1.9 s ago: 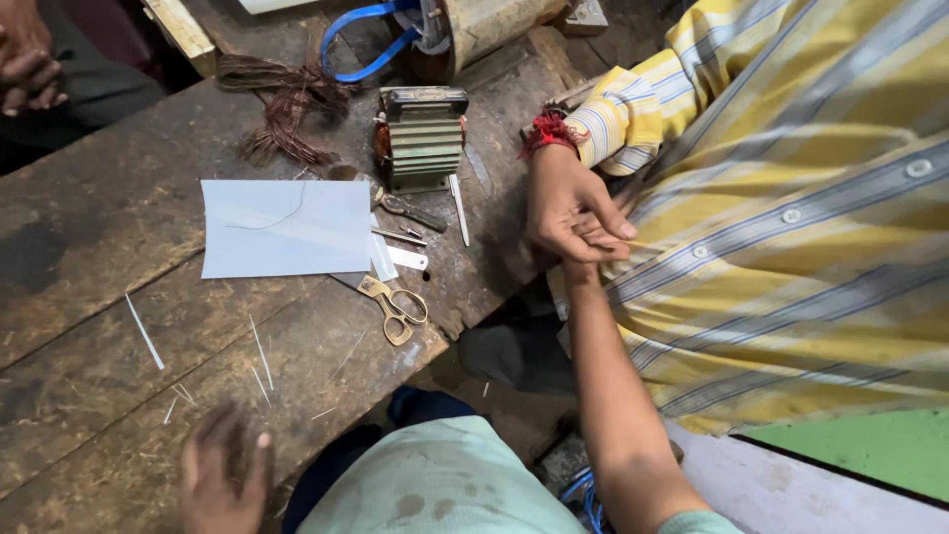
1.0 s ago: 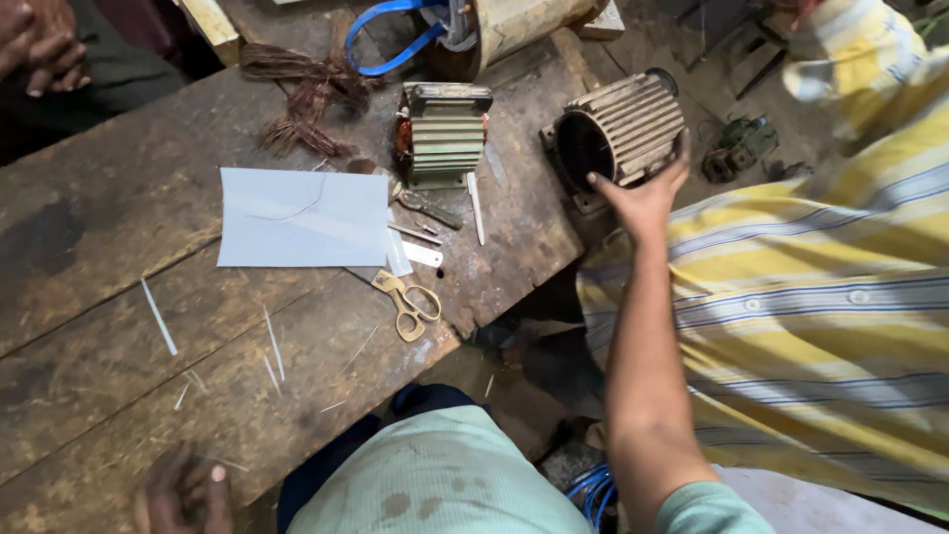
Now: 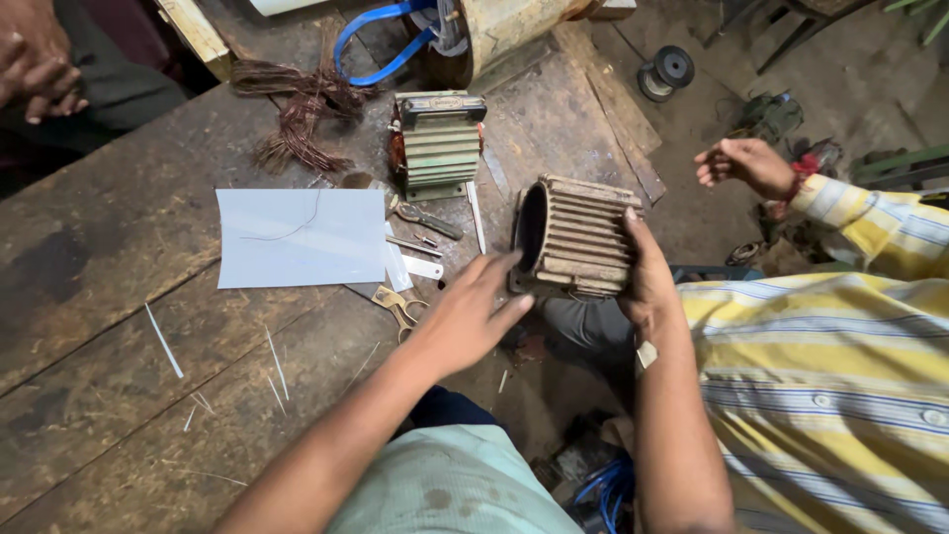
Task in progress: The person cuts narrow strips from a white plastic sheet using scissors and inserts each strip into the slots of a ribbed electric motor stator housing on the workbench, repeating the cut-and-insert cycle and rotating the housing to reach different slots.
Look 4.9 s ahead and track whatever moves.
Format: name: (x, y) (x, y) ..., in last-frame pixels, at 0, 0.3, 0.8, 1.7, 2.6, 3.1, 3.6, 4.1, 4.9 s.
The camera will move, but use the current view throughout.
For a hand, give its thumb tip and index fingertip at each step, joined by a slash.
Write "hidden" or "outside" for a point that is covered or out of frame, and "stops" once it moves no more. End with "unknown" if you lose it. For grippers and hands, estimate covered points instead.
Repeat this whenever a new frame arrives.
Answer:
ribbed beige motor stator housing: (578, 237) (582, 265) (508, 367) (59, 506) (48, 510) stops
brass-handled scissors: (389, 300) (389, 300) (389, 300) (389, 300) (389, 300) (389, 300) (389, 300) (397, 316) (350, 340)
narrow white plastic strip: (396, 266) (396, 266) (396, 266) (396, 266) (378, 409) (347, 468) (356, 475) (298, 370) (304, 367)
left hand: (528, 300)/(515, 248) (559, 264)/(531, 257) (484, 353)/(471, 375) outside (283, 522)/(255, 501) (335, 464)/(303, 449) (326, 456)/(320, 445) (344, 385)/(342, 372) (350, 399)/(337, 360)
right hand: (631, 214)/(603, 214) (626, 256)/(602, 247) (558, 344)/(541, 339) (422, 280)/(408, 254) (392, 371)/(379, 358) (351, 426)/(339, 414) (348, 439)/(345, 426) (429, 339)/(402, 323) (331, 353)/(335, 329)

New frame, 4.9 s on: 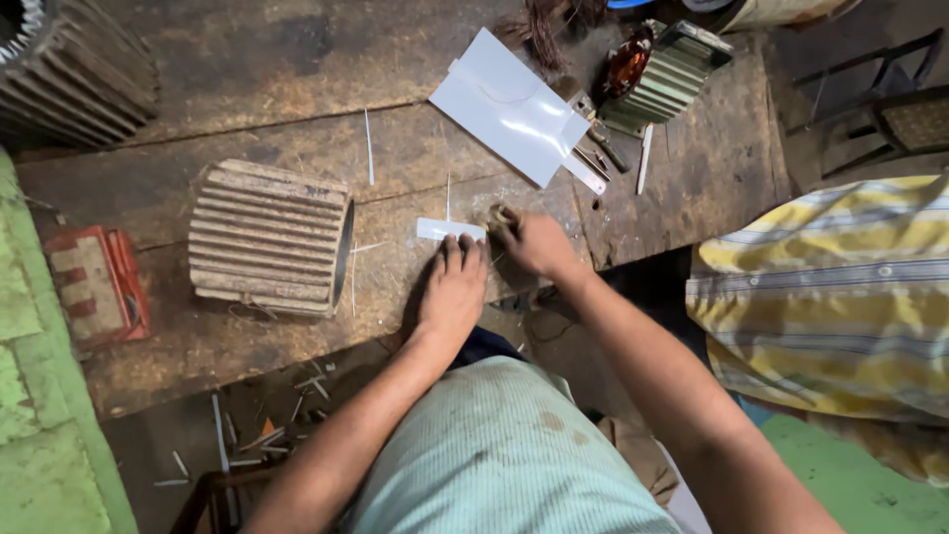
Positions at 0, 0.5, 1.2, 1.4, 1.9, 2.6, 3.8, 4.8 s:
brass-handled scissors: (501, 223) (492, 247) (514, 200) (508, 200) (523, 212) (523, 212) (523, 212) (558, 178)
narrow white plastic strip: (449, 231) (450, 231) (434, 231) (421, 244) (380, 286) hidden (354, 279) (438, 279)
left hand: (474, 275)/(478, 237) (472, 280)/(478, 250) (481, 252)/(490, 235) (453, 248)/(454, 230) (344, 332)/(337, 320) (292, 360)/(286, 350) (348, 358)/(342, 359) (457, 288)/(463, 292)
right hand: (488, 224)/(491, 208) (499, 245)/(494, 224) (504, 200)/(522, 181) (492, 234)/(497, 196) (381, 303)/(373, 272) (334, 279)/(331, 258) (402, 294)/(399, 285) (539, 190)/(571, 140)

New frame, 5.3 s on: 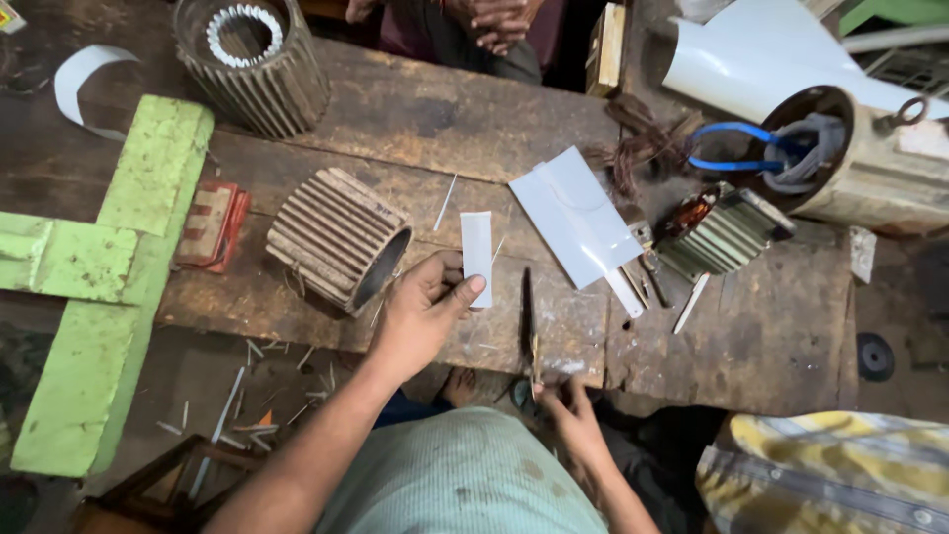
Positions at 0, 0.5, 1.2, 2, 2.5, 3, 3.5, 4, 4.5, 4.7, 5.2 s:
brass-handled scissors: (532, 338) (539, 340) (515, 345) (517, 346) (527, 348) (531, 349) (523, 348) (527, 352) (532, 352) (543, 350) (558, 344)
narrow white plastic strip: (476, 260) (524, 203) (511, 176) (513, 179) (532, 205) (544, 235) (526, 253) (532, 285) (531, 296) (540, 315) (547, 335)
left hand: (478, 285)/(477, 272) (518, 244)/(513, 202) (503, 230)/(490, 241) (515, 231)/(503, 200) (524, 252)/(492, 271) (537, 280)/(526, 255) (515, 241)/(506, 211) (530, 240)/(520, 224) (532, 250)/(520, 245) (543, 270)/(532, 264) (556, 290)/(545, 283)
right hand: (542, 386)/(541, 378) (528, 419)/(518, 402) (492, 425)/(498, 406) (488, 420)/(505, 414) (500, 423)/(511, 415) (504, 423)/(513, 414) (486, 419)/(505, 414) (497, 432)/(509, 423) (502, 428)/(514, 422) (511, 427)/(520, 420) (529, 410)/(523, 395)

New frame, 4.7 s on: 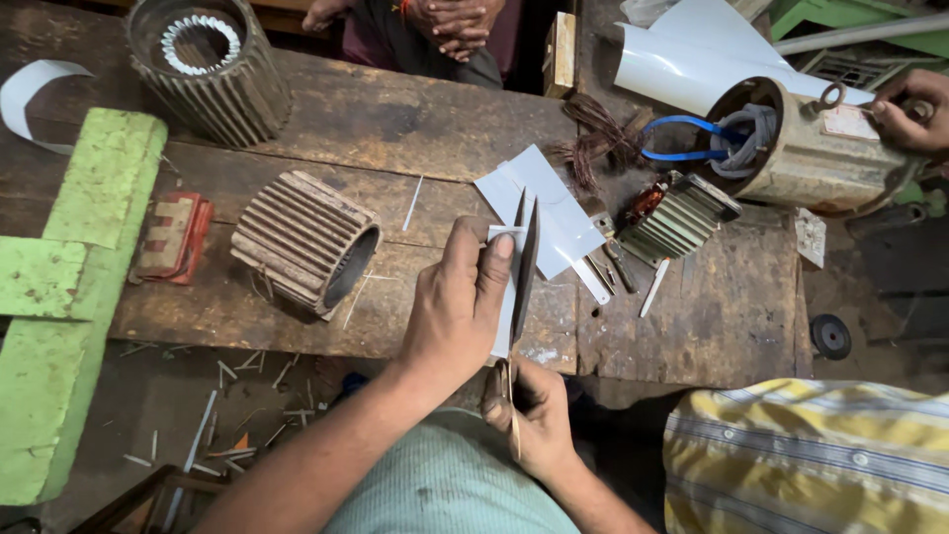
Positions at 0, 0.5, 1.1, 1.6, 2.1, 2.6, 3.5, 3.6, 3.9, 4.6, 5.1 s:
ribbed beige motor stator housing: (305, 243) (305, 243) (305, 243) (305, 243) (305, 243) (305, 243) (307, 240) (306, 239) (337, 272) (386, 282) (369, 275)
narrow white plastic strip: (506, 291) (515, 314) (432, 353) (385, 349) (352, 293) (353, 291) hidden hidden hidden hidden (423, 319)
left hand: (505, 247)/(495, 244) (520, 268)/(510, 265) (437, 332)/(440, 319) (360, 357)/(358, 346) (300, 371)/(301, 360) (291, 364)/(290, 353) (249, 268)/(238, 248) (255, 274)/(244, 254) (313, 345)/(288, 325) (285, 319)/(290, 313) (304, 322)/(303, 317)
right hand: (487, 409)/(496, 405) (503, 392)/(497, 381) (543, 342)/(544, 317) (380, 368)/(385, 351) (343, 299)/(351, 290) (346, 302)/(357, 287) (358, 309)/(362, 296) (361, 307)/(368, 297) (424, 306)/(426, 287) (449, 312)/(446, 301) (498, 332)/(499, 319)

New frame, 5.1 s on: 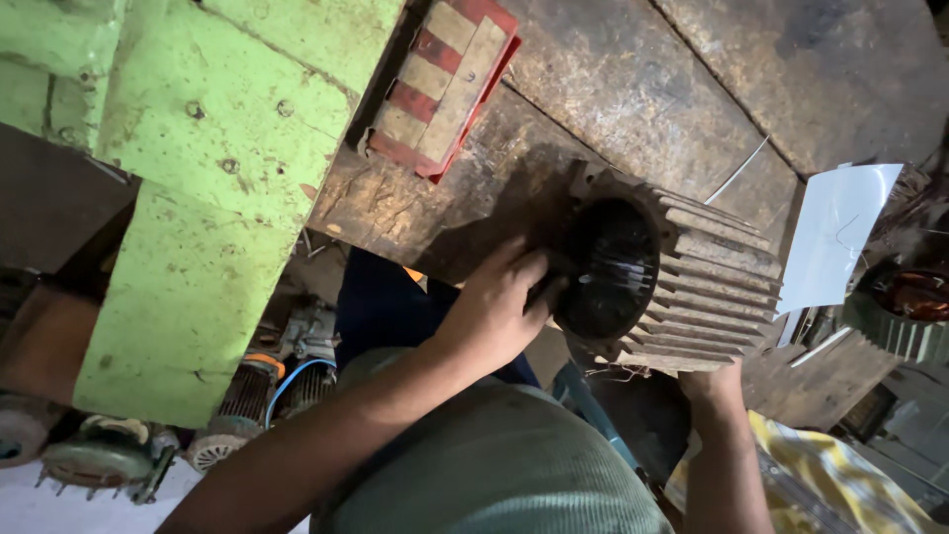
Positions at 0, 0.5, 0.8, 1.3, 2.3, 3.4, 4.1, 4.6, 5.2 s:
ribbed beige motor stator housing: (667, 274) (670, 271) (671, 272) (673, 271) (667, 258) (635, 227) (633, 228) (605, 216) (620, 227)
brass-handled scissors: (730, 353) (730, 353) (730, 353) (730, 353) (730, 353) (695, 350) (693, 315) (646, 390) (683, 410)
narrow white plastic strip: (615, 276) (624, 271) (626, 269) (628, 266) hidden (649, 293) (649, 293) hidden hidden
left hand: (557, 286)/(547, 267) (570, 280)/(570, 248) (583, 281)/(564, 263) (581, 276)/(567, 265) (552, 305)/(545, 267) (616, 268)/(591, 212) (551, 253)/(536, 219) (606, 341)/(644, 329) (611, 329)/(647, 320)
right hand: (676, 324)/(678, 306) (672, 324)/(683, 298) (668, 321)/(681, 296) (674, 315)/(673, 291) (669, 309)/(670, 290) (664, 374)/(657, 377) (666, 344)/(685, 337) (642, 408)/(622, 430) (670, 415)/(657, 453)

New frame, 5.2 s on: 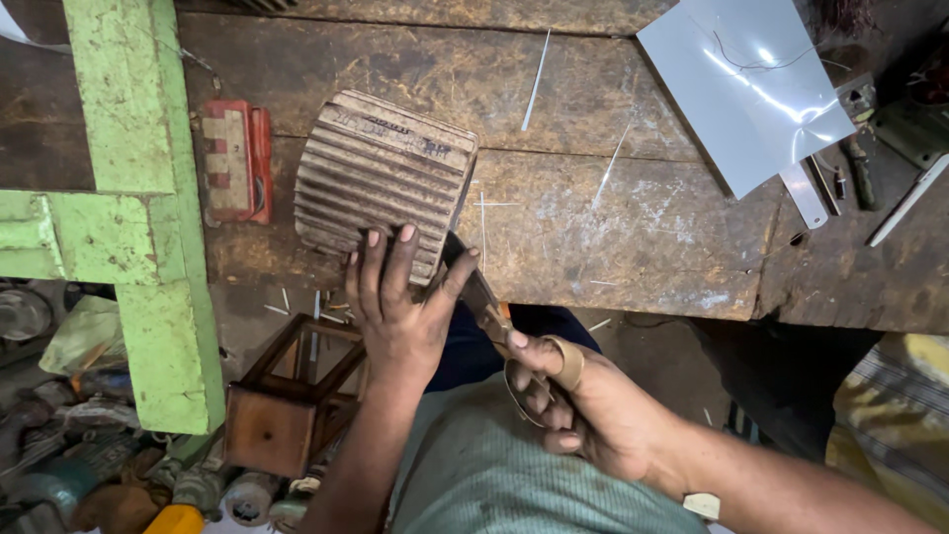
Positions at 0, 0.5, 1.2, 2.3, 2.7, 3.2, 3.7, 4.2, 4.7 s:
brass-handled scissors: (497, 322) (493, 319) (484, 322) (685, 247) (685, 247) (685, 247) (673, 247) (831, 222) (737, 389)
narrow white plastic strip: hidden hidden hidden hidden hidden (284, 153) (484, 216) (653, 331) (675, 292)
left hand: (457, 274)/(475, 252) (450, 272)/(474, 250) (447, 276)/(468, 252) (309, 202)/(325, 166) (339, 189)/(340, 177) (252, 155)/(251, 146) (429, 241)/(428, 205) (633, 354)/(623, 295) (751, 316)/(739, 277)
right hand: (521, 336)/(535, 382) (523, 324)/(528, 375) (506, 339)/(514, 381) (619, 282)/(630, 251) (450, 265)/(433, 242) (586, 264)/(595, 230) (679, 294)/(690, 279) (726, 327)/(713, 302) (726, 495)/(680, 418)

